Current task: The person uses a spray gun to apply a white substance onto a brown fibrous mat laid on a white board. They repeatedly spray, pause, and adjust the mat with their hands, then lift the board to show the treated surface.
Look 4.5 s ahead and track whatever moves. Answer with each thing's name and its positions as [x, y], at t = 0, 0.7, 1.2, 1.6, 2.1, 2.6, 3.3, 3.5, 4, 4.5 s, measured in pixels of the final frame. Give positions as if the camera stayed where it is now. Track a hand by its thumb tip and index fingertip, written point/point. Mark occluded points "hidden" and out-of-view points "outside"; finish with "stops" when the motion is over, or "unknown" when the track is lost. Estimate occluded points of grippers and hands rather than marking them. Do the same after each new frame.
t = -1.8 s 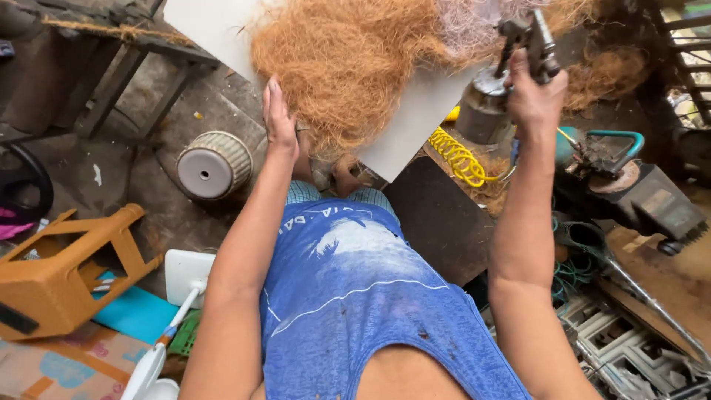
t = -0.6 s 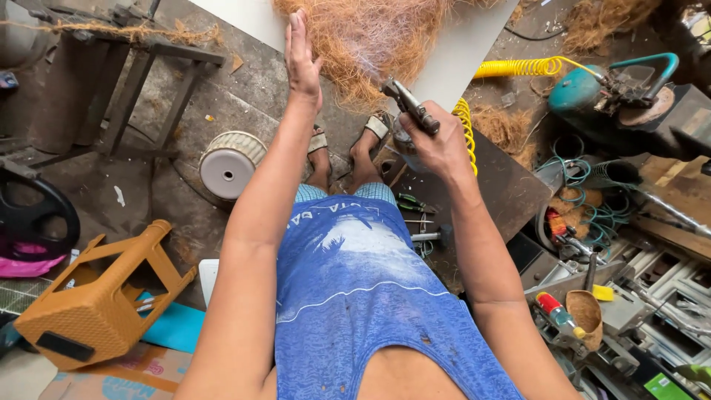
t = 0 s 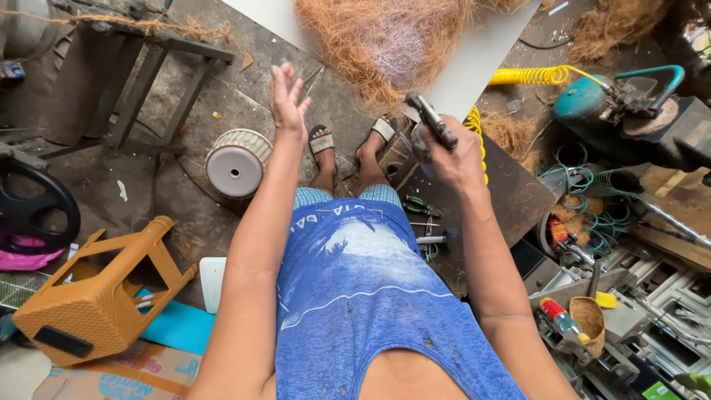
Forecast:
metal spray gun with canister: [429, 129] [413, 90] [454, 75] [457, 77] [455, 121] [501, 62] [575, 12] outside outside outside
brown fibrous mat: [391, 33] [412, 6] [421, 5] [424, 2] [420, 7] outside outside outside outside outside
left hand: [273, 64]/[288, 59] outside outside outside outside outside outside outside outside outside
right hand: [423, 125]/[429, 132] [407, 88]/[417, 105] [452, 63]/[459, 87] [453, 68]/[458, 87] [449, 121]/[452, 133] [499, 40]/[508, 71] outside/[577, 28] outside outside outside

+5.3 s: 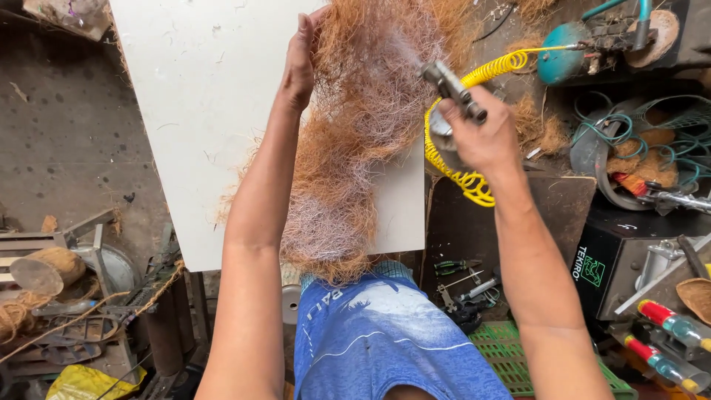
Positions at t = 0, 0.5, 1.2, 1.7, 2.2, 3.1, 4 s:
metal spray gun with canister: [450, 106] [501, 84] [453, 155] [476, 98] [429, 133] [406, 220] [426, 272]
brown fibrous mat: [350, 133] [351, 137] [361, 136] [356, 133] [353, 146] [349, 171] [323, 176]
left hand: [297, 21]/[324, 6] [274, 23]/[292, 9] [276, 14]/[288, 22] outside unknown
right hand: [440, 100]/[448, 110] [493, 79]/[512, 103] [451, 151]/[451, 152] [478, 76]/[478, 100] [414, 138]/[427, 149] [401, 228]/[417, 228] [421, 264]/[431, 264]

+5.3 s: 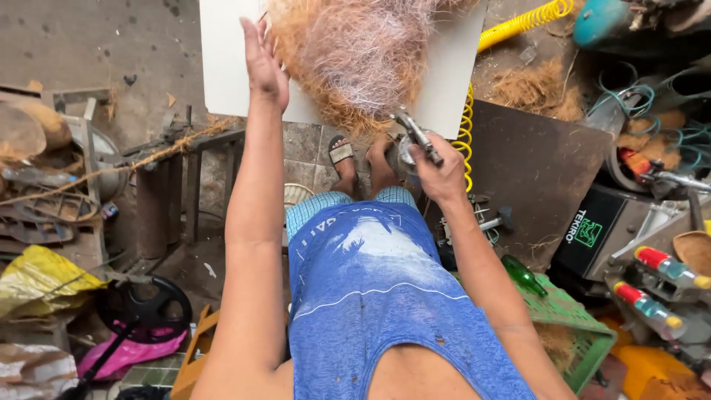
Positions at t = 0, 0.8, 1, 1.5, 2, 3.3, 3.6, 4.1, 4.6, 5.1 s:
metal spray gun with canister: [414, 142] [425, 132] [432, 116] [541, 93] [671, 89] [557, 149] [563, 142] [573, 134] stops
brown fibrous mat: [355, 50] outside stops
left hand: [244, 24]/[266, 17] [221, 89]/[218, 81] [259, 108]/[254, 89] [343, 93]/[379, 69] [401, 84]/[409, 79] [536, 121]/[521, 102] [555, 112]/[544, 90] [514, 100]/[500, 80] [516, 94]/[504, 71] [526, 89]/[510, 65]
right hand: [410, 147]/[415, 145] [420, 133]/[428, 127] [433, 116]/[439, 113] [558, 100]/[559, 91] [703, 98]/[702, 84] [584, 164]/[562, 163] [600, 150]/[563, 155] [619, 144]/[563, 151] [613, 138]/[559, 151] [612, 135]/[561, 150]

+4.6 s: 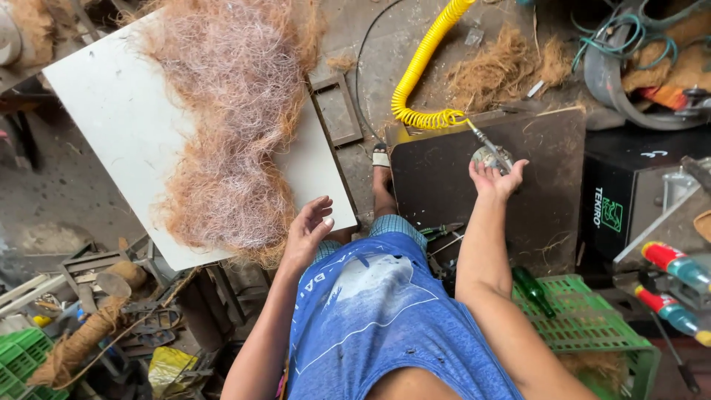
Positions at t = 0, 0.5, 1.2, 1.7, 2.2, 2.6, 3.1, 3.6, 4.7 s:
brown fibrous mat: [235, 128] [235, 128] [235, 128] [235, 128] [235, 128] [235, 128] [257, 112] [226, 91] [256, 9]
white square board: [206, 133] [206, 133] [206, 133] [206, 133] [206, 133] [216, 132] [221, 138] [193, 117] [195, 17]
left hand: [333, 222]/[326, 196] [332, 222]/[325, 194] [307, 197]/[323, 177] [322, 131]/[350, 95] [308, 183]/[310, 137] [111, 201]/[105, 199] [127, 180]/[153, 179] [124, 184]/[140, 178] [69, 19]/[80, 22]
right hand: [530, 157]/[496, 172] [528, 152]/[498, 169] [507, 161]/[484, 174] [348, 158]/[348, 103] [355, 90]/[354, 63] [317, 94]/[324, 99] [317, 90]/[325, 94] [300, 30]/[308, 39] [358, 41]/[358, 48]

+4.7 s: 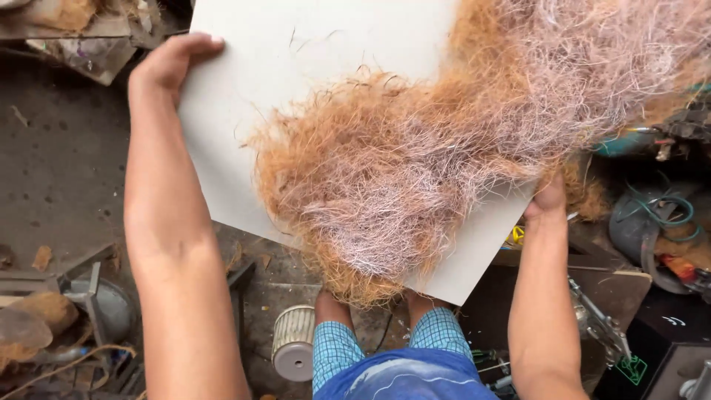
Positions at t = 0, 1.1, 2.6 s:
brown fibrous mat: [472, 128] [456, 39] outside
white square board: [372, 94] [390, 21] outside
left hand: [217, 45]/[222, 49] [221, 9]/[233, 17] outside
right hand: [514, 169]/[498, 168] [568, 21]/[547, 28] outside

